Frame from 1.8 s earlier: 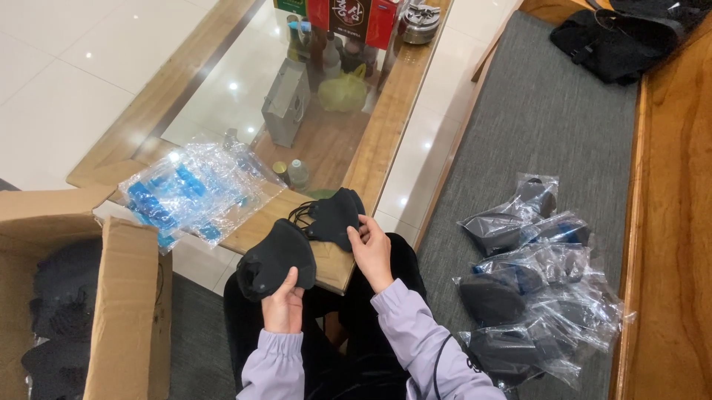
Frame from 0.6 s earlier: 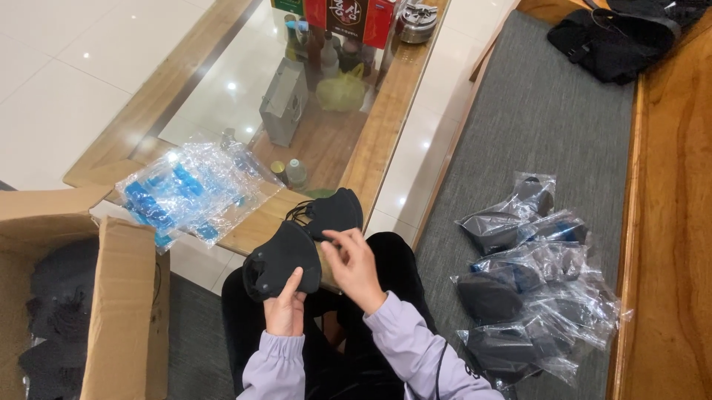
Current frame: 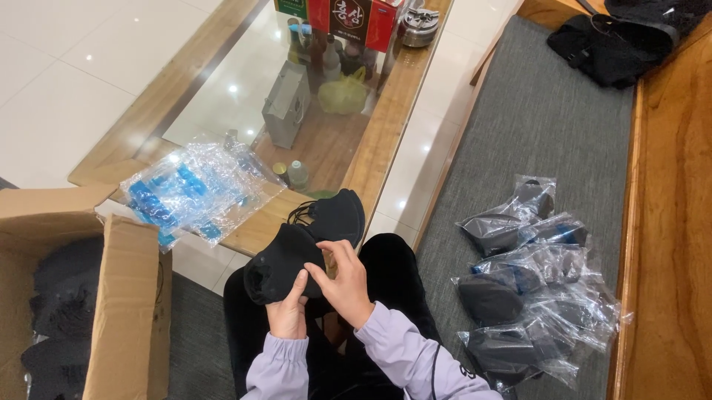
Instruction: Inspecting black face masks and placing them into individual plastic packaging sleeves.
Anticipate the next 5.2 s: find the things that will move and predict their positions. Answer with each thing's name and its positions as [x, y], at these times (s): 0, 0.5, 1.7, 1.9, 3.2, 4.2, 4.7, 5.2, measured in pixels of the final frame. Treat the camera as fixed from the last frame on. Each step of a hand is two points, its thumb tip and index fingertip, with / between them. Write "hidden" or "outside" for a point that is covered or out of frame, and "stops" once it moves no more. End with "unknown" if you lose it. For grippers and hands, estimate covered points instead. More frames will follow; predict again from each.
stack of black face masks: [281, 267] [283, 273] [264, 270] [273, 266] [279, 273] [274, 268] [281, 269] [286, 267]
black face mask: [296, 250] [301, 247] [333, 220] [335, 218] [336, 216] hidden hidden hidden
black face mask: hidden hidden hidden hidden [293, 249] [333, 218] [335, 218] [336, 213]
left hand: [303, 276]/[289, 263] [307, 280]/[294, 262] [282, 278]/[269, 264] [291, 277]/[276, 262] [304, 278]/[293, 264] [290, 279]/[276, 264] [298, 280]/[284, 265] [302, 278]/[291, 264]
right hand: [309, 267]/[318, 248] [318, 261]/[321, 257] [355, 226]/[359, 222] [356, 227]/[361, 220] [311, 270]/[313, 258] [349, 231]/[358, 215] [351, 232]/[358, 212] [341, 234]/[344, 219]

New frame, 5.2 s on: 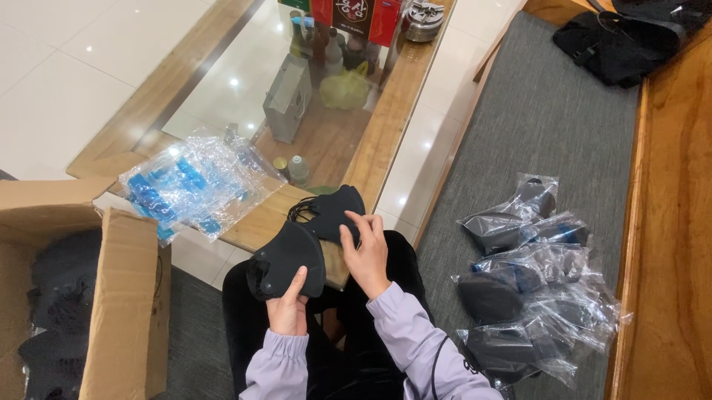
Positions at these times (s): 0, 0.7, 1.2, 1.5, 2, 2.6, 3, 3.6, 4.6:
stack of black face masks: [287, 263] [296, 268] [286, 269] [285, 272] [270, 267] [276, 267] [283, 266] stops
black face mask: hidden hidden [300, 245] [302, 240] [332, 223] [335, 220] [338, 214] stops
left hand: [302, 274]/[292, 260] [317, 280]/[302, 261] [307, 276]/[296, 260] [304, 277]/[294, 262] [286, 277]/[273, 263] [292, 277]/[279, 262] [300, 277]/[289, 261] stops
right hand: [343, 231]/[346, 216] [322, 250]/[320, 231] [318, 261]/[320, 251] [328, 247]/[330, 242] [349, 229]/[354, 218] [348, 231]/[351, 216] [327, 246]/[324, 234] [316, 261]/[317, 240] [312, 270]/[313, 245]

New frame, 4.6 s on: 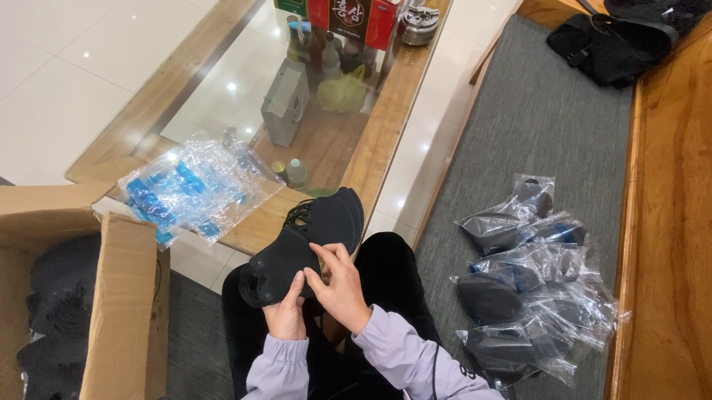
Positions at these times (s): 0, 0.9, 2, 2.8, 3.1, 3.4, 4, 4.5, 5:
stack of black face masks: [280, 270] [279, 274] [266, 272] [277, 269] [286, 268] [294, 269] [287, 273] [278, 275] [267, 271]
black face mask: hidden [290, 255] [329, 224] [332, 220] [335, 212] [335, 212] [335, 212] [335, 212] hidden
black face mask: hidden hidden hidden hidden hidden hidden [298, 258] [294, 252] [326, 224]
left hand: [301, 278]/[286, 264] [303, 279]/[289, 267] [285, 281]/[271, 266] [295, 282]/[282, 266] [305, 280]/[293, 264] [314, 284]/[301, 264] [308, 281]/[296, 265] [300, 281]/[288, 264] [285, 281]/[272, 267]
right hand: [310, 272]/[311, 247] [309, 271]/[312, 255] [347, 233]/[352, 227] [345, 233]/[347, 222] [331, 240]/[331, 228] [314, 252]/[319, 222] [311, 265]/[317, 253] [321, 256]/[321, 250] [345, 235]/[352, 226]

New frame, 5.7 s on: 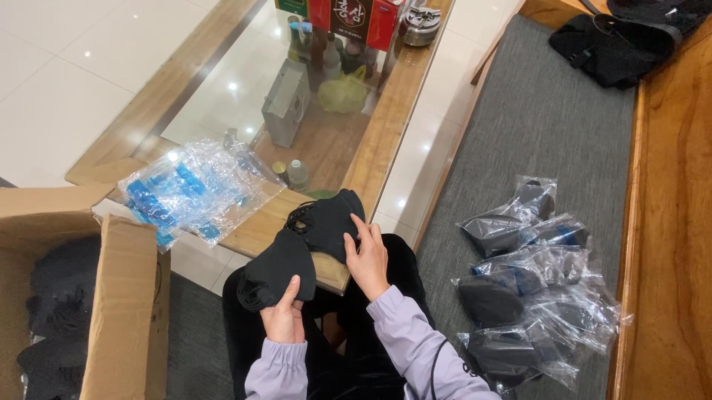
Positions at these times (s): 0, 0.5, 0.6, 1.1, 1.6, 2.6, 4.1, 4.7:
stack of black face masks: [277, 272] [281, 271] [283, 271] [298, 274] [288, 275] [267, 272] [295, 278] [280, 279]
black face mask: hidden hidden hidden hidden [298, 260] [331, 224] stops
left hand: [294, 283]/[282, 268] [297, 282]/[285, 266] [297, 281]/[285, 266] [320, 287]/[305, 268] [310, 281]/[297, 267] [286, 282]/[272, 268] [314, 293]/[304, 274] [307, 287]/[292, 269]
right hand: [348, 238]/[352, 218] [347, 238]/[352, 220] [347, 238]/[352, 220] [322, 254]/[322, 232] [316, 267]/[320, 256] [351, 236]/[356, 221] [322, 261]/[322, 243] [317, 276]/[316, 268]

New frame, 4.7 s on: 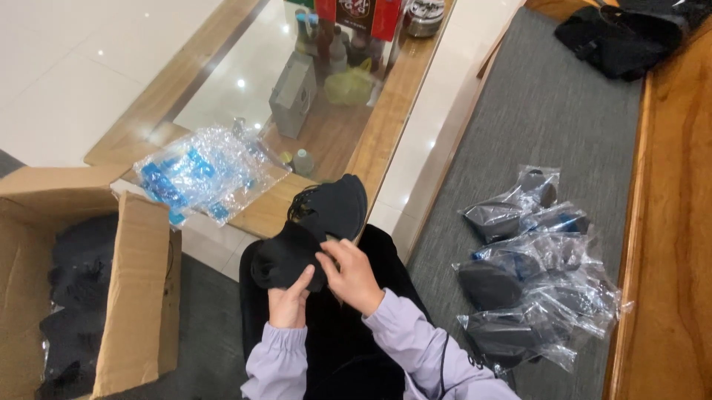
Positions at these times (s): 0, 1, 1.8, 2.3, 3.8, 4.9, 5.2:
stack of black face masks: [285, 261] [280, 253] [305, 257] [278, 258] [283, 256] [286, 264] [273, 263]
black face mask: [296, 244] [336, 205] [341, 199] [341, 199] hidden hidden hidden
black face mask: hidden hidden hidden [301, 235] [337, 206] [339, 204] hidden
black face mask: hidden hidden hidden hidden hidden [295, 238] [321, 208]
left hand: [311, 269]/[297, 252] [296, 265]/[287, 250] [322, 271]/[311, 254] [301, 265]/[291, 253] [297, 267]/[288, 255] [307, 270]/[297, 256] [291, 272]/[278, 257]
right hand: [321, 257]/[320, 250] [346, 226]/[348, 207] [327, 241]/[332, 223] [315, 260]/[314, 251] [347, 228]/[350, 208] [318, 255]/[319, 247] [343, 228]/[345, 222]

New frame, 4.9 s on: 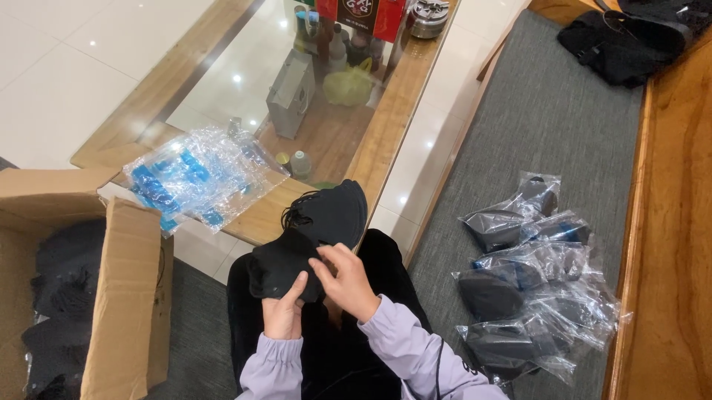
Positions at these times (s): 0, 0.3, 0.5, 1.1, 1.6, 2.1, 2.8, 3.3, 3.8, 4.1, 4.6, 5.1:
stack of black face masks: [281, 272] [268, 271] [262, 272] [271, 270] [282, 268] [299, 273] [285, 275] [261, 271] [268, 269] [274, 269] [280, 269] [300, 275]
black face mask: [290, 253] [318, 221] [328, 222] [335, 214] [335, 214] [335, 214] [335, 214] hidden hidden hidden hidden hidden
black face mask: hidden hidden hidden hidden hidden hidden [295, 255] [329, 221] stops
left hand: [303, 279]/[293, 264] [286, 280]/[273, 265] [278, 281]/[262, 268] [287, 279]/[276, 264] [296, 278]/[285, 264] [317, 285]/[303, 267] [303, 282]/[294, 266] [278, 281]/[262, 269] [286, 281]/[275, 266] [290, 279]/[280, 267] [295, 280]/[285, 267] [317, 286]/[305, 267]
right hand: [315, 264]/[315, 257] [340, 236]/[343, 230] [346, 234]/[354, 218] [346, 236]/[349, 215] [346, 232]/[349, 215] [321, 255]/[322, 242] [324, 253]/[323, 244] [348, 229]/[352, 217] [348, 232]/[348, 215] [348, 233]/[348, 216] [348, 231]/[348, 216] [318, 256]/[321, 242]

